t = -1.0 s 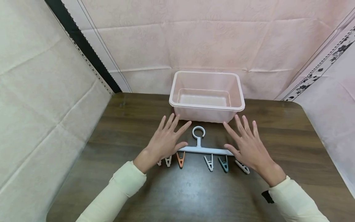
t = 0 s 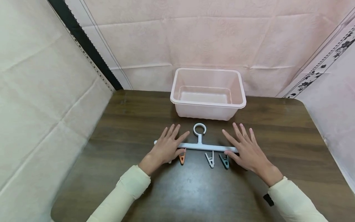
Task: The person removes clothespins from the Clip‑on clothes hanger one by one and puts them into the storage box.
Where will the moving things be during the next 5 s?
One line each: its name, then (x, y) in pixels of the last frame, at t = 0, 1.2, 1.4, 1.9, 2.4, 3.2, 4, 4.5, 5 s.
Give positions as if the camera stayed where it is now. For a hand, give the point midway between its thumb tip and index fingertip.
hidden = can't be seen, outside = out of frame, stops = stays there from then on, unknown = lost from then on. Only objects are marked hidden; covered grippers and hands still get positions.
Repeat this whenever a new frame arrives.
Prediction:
light blue clip hanger: (200, 146) (200, 146) (200, 146) (199, 146) (198, 147) (201, 140) (202, 134) stops
white clothespin: (244, 165) (244, 165) (244, 165) (244, 165) (244, 165) (249, 159) (256, 153) (256, 150) (257, 148)
teal clothespin: (225, 162) (225, 162) (225, 162) (225, 162) (225, 162) (228, 156) (237, 152) (236, 149) (237, 148)
left hand: (186, 141) (182, 145) (182, 144) (181, 145) (180, 146) (181, 139) (184, 134) stops
right hand: (222, 141) (221, 148) (222, 147) (224, 149) (225, 151) (230, 144) (234, 138) (235, 135) (238, 132)

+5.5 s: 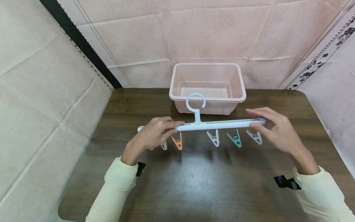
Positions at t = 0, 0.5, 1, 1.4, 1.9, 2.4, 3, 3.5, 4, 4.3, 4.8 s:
light blue clip hanger: (198, 126) (195, 121) stops
white clothespin: (256, 137) (253, 128) (252, 125) (252, 124) (252, 126) (254, 126) (259, 124) (263, 122) (261, 122) (264, 124) (258, 129)
teal clothespin: (235, 139) (233, 131) (231, 130) (231, 130) (231, 131) (231, 132) (234, 131) (237, 132) (230, 133) (230, 133) (229, 129)
right hand: (247, 119) (262, 116) (260, 119) (256, 120) (251, 127) (252, 127) (258, 124) (263, 121) (262, 121) (263, 121) (260, 129)

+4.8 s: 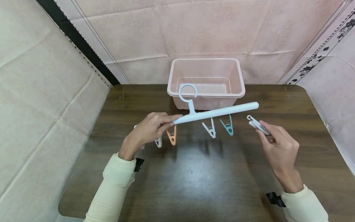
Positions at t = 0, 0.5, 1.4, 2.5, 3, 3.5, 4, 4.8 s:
light blue clip hanger: (192, 117) (193, 117) (192, 118) (192, 120) (192, 121) (190, 123) stops
white clothespin: (257, 125) (259, 123) (249, 98) (237, 81) (236, 75) (231, 76) (231, 80) (232, 84)
teal clothespin: (228, 126) (228, 128) (226, 129) (224, 132) (224, 133) (223, 134) stops
right hand: (259, 125) (259, 122) (250, 98) (237, 81) (236, 76) (230, 76) (230, 80) (230, 85)

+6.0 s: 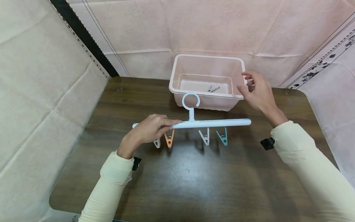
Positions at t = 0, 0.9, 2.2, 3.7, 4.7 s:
light blue clip hanger: (192, 124) (193, 123) (195, 121) (195, 118) (195, 117)
teal clothespin: (223, 137) (225, 136) (230, 136) (230, 132) (230, 129)
right hand: (239, 79) (246, 85) (244, 107) (234, 120) (233, 127)

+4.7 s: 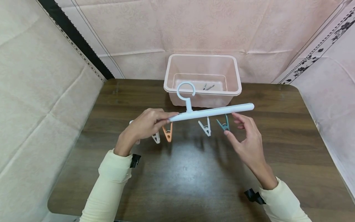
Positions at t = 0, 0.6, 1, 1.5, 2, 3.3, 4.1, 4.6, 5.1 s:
teal clothespin: (224, 125) (224, 125) (225, 126) (223, 125) (225, 124) (235, 123) stops
right hand: (227, 122) (226, 124) (224, 123) (223, 123) (224, 126) (234, 122) (234, 124) (235, 125) (236, 126)

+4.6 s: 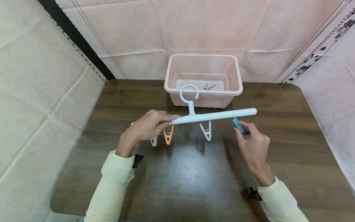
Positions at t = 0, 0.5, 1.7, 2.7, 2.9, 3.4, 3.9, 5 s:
teal clothespin: (239, 125) (239, 124) (236, 116) (238, 98) (237, 94) (237, 87) (237, 79) (234, 72)
right hand: (237, 125) (238, 125) (236, 116) (237, 97) (236, 93) (237, 86) (237, 78) (232, 71)

